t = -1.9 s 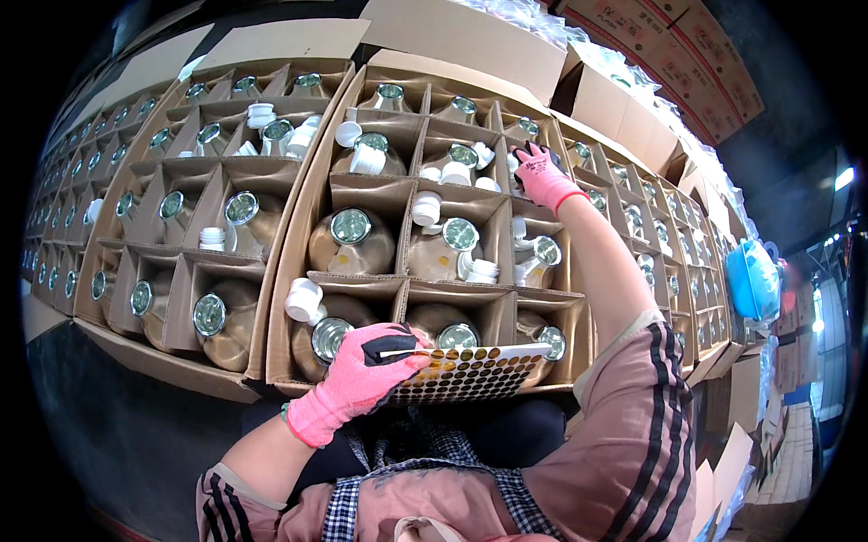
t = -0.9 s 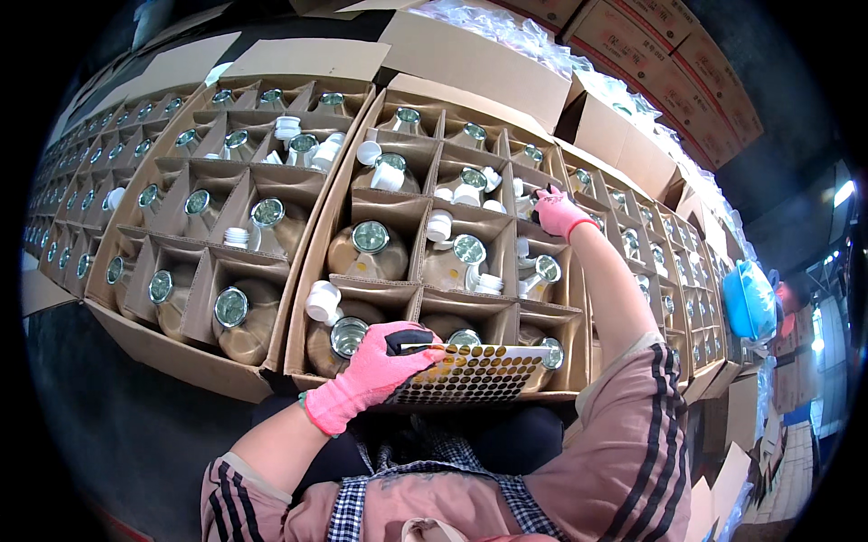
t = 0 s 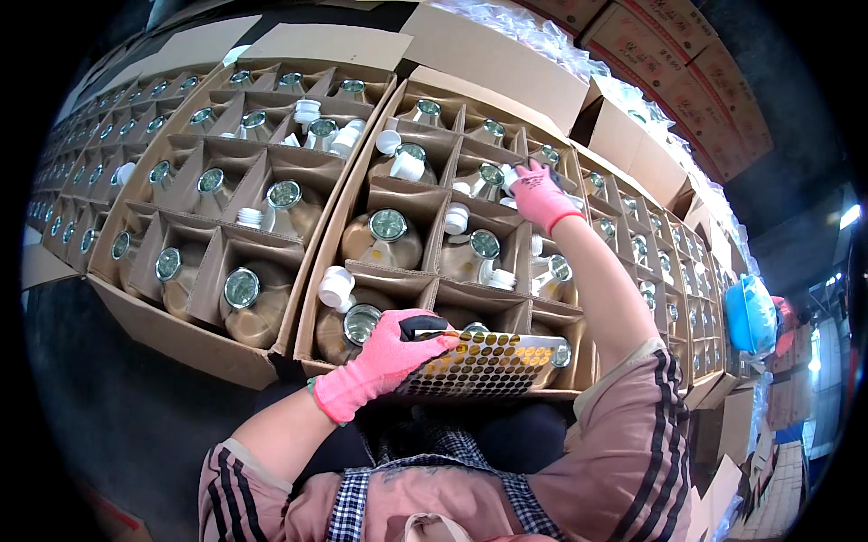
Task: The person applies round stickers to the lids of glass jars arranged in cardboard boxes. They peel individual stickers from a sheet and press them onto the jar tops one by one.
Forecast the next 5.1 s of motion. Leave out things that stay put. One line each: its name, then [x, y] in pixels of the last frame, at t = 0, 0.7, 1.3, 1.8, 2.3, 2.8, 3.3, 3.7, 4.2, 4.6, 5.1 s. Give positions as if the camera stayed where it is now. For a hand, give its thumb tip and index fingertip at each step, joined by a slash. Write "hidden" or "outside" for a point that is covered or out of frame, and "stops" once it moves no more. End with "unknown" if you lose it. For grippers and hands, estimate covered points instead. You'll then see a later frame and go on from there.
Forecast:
left hand: [452, 344]/[451, 337] [441, 333]/[441, 327] [442, 332]/[439, 324] [447, 333]/[447, 326] [450, 337]/[452, 331] [454, 330]/[454, 323] [444, 335]/[444, 326] [440, 331]/[440, 323] [445, 337]/[445, 333] stops
right hand: [522, 199]/[517, 191] [522, 335]/[519, 315] [522, 328]/[520, 311] [487, 192]/[486, 180] [486, 194]/[478, 182] [492, 162]/[498, 146] [516, 334]/[511, 315] [511, 337]/[504, 320] [503, 334]/[510, 319] [509, 330]/[518, 319] [520, 340]/[508, 322]

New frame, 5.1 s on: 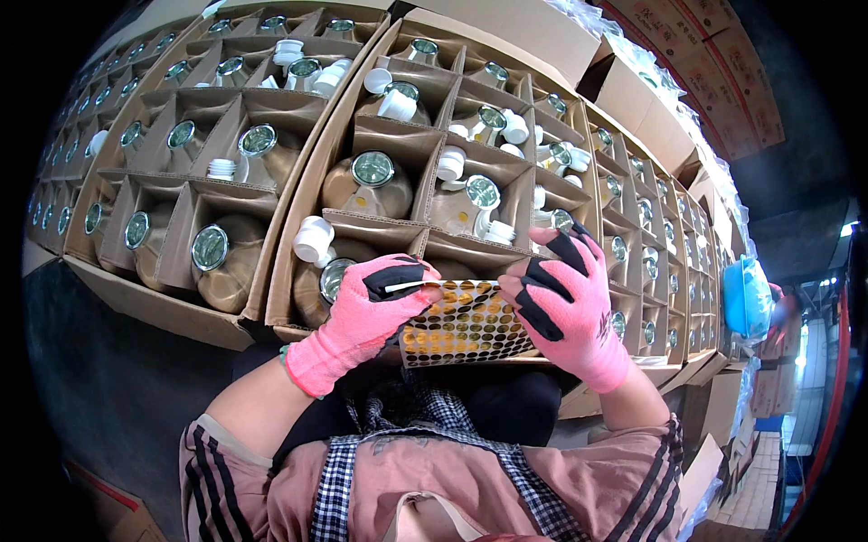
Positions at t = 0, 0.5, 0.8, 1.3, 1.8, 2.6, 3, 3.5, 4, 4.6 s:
sheet of round gold stickers: [464, 322] [462, 319] [476, 318] [482, 333] [443, 335] [424, 336] [398, 309] [485, 225] [467, 223] [463, 219]
left hand: [434, 297]/[434, 289] [435, 288]/[432, 279] [438, 286]/[436, 280] [454, 312]/[454, 298] [431, 319]/[429, 309] [409, 319]/[409, 302] [357, 292]/[356, 275] [460, 186]/[459, 176] [441, 170]/[441, 162] [428, 174]/[431, 158]
right hand: [521, 305]/[510, 285] [515, 300]/[512, 290] [446, 116]/[451, 101] [429, 97]/[436, 96] [403, 123]/[400, 114] [394, 100]/[396, 75] [444, 299]/[462, 228] [559, 228]/[570, 221] [486, 182]/[502, 160] [496, 177]/[510, 170]

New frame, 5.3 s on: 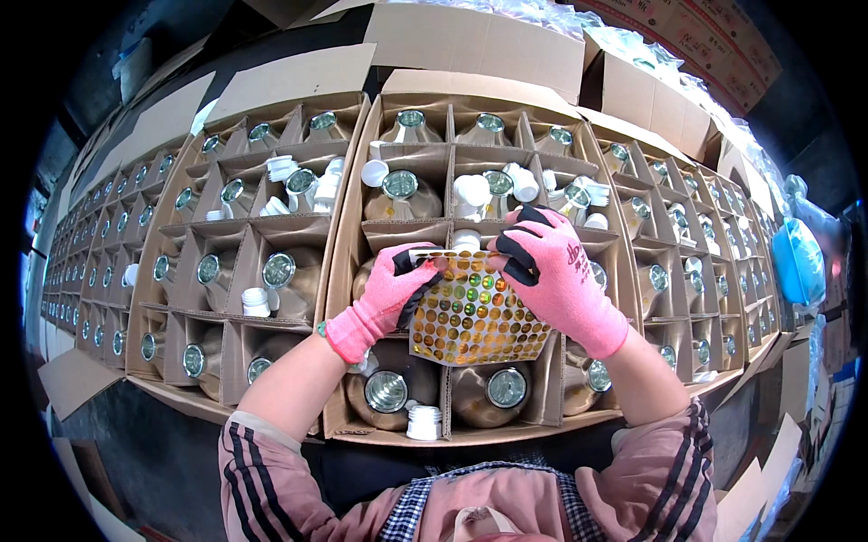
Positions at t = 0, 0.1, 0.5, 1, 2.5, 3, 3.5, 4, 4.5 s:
sheet of round gold stickers: [476, 310] [472, 311] [472, 310] [472, 311] [482, 305] [478, 307] [473, 302] [468, 290] [465, 288]
left hand: [433, 264]/[437, 251] [437, 267]/[440, 249] [439, 262]/[442, 250] [439, 261]/[440, 247] [438, 266]/[439, 255] [435, 271]/[439, 257] [444, 258]/[446, 246] [446, 243]/[446, 238] [440, 239]/[444, 234]
right hand: [499, 264]/[504, 249] [497, 261]/[505, 250] [497, 264]/[506, 250] [492, 265]/[509, 260] [550, 154]/[554, 136] [550, 143]/[542, 133] [492, 248]/[506, 227] [481, 239]/[493, 228] [477, 231]/[482, 220]

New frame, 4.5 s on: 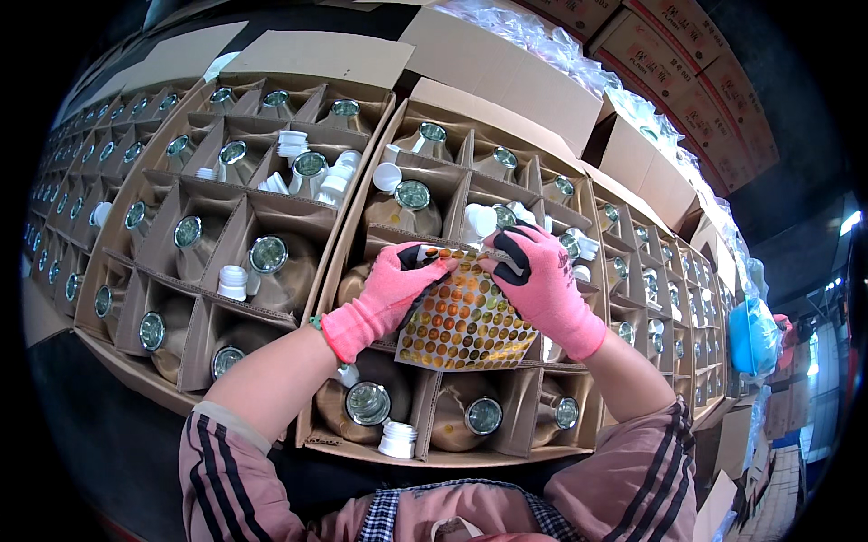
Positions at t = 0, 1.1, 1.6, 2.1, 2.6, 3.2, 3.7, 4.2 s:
right hand: [491, 263]/[497, 254] [492, 176]/[487, 159] [499, 161]/[496, 149] [484, 275]/[494, 256] [482, 255]/[490, 241] [484, 263]/[483, 249] [442, 148]/[448, 137] [424, 151]/[431, 141]

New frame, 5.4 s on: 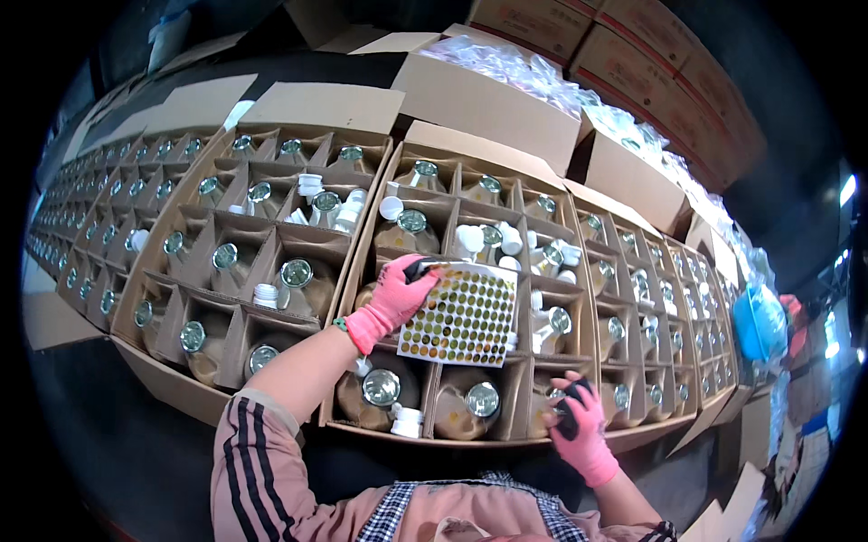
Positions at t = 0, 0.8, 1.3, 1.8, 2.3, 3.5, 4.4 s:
sheet of round gold stickers: [460, 314] [288, 437] [276, 427] [209, 425] [262, 418] [202, 374] [157, 331]
left hand: [438, 275]/[436, 269] [248, 412]/[253, 404] [226, 396]/[236, 394] [150, 423]/[171, 414] [211, 413]/[220, 399] [189, 332]/[203, 316] [118, 327]/[120, 320]
right hand: [549, 419]/[556, 403] [408, 454]/[400, 433] [392, 457]/[380, 436] [376, 444]/[376, 432] [369, 437]/[362, 427] [293, 419]/[297, 387] [274, 422]/[280, 404]

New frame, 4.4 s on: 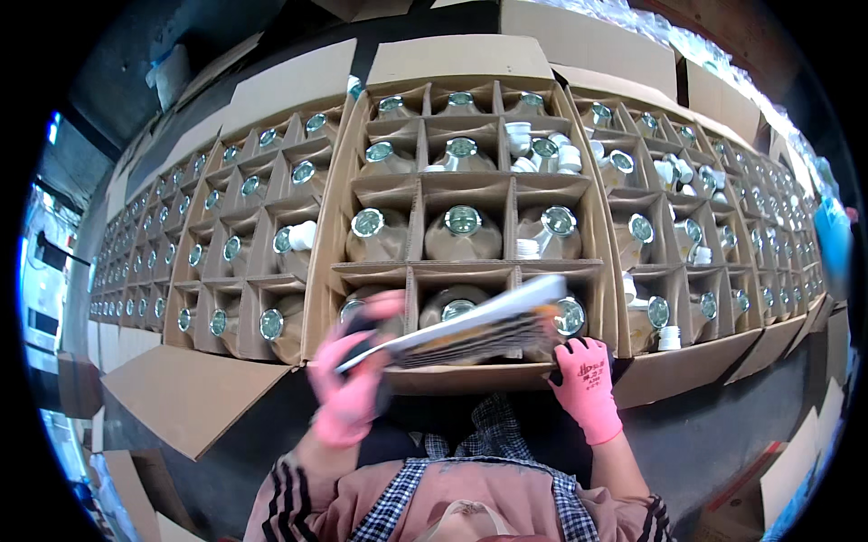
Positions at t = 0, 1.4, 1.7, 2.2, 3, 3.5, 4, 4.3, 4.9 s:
sheet of round gold stickers: [468, 329] [400, 352] [434, 369] [428, 427] [441, 392] [428, 408] [468, 428] [470, 427] [465, 412]
left hand: [381, 352]/[379, 341] [326, 334]/[342, 312] [384, 339]/[417, 333] [403, 390]/[417, 388] [398, 407]/[415, 393] [414, 403]/[428, 400] [432, 419]/[444, 416] [433, 416]/[445, 414] [424, 406]/[439, 406]
right hand: [548, 378]/[558, 357] [555, 377]/[565, 352] [551, 391]/[590, 330] [484, 422]/[513, 391] [459, 425]/[458, 405] [447, 425]/[437, 405] [558, 345]/[559, 337] [557, 344]/[560, 337] [488, 382]/[498, 354]

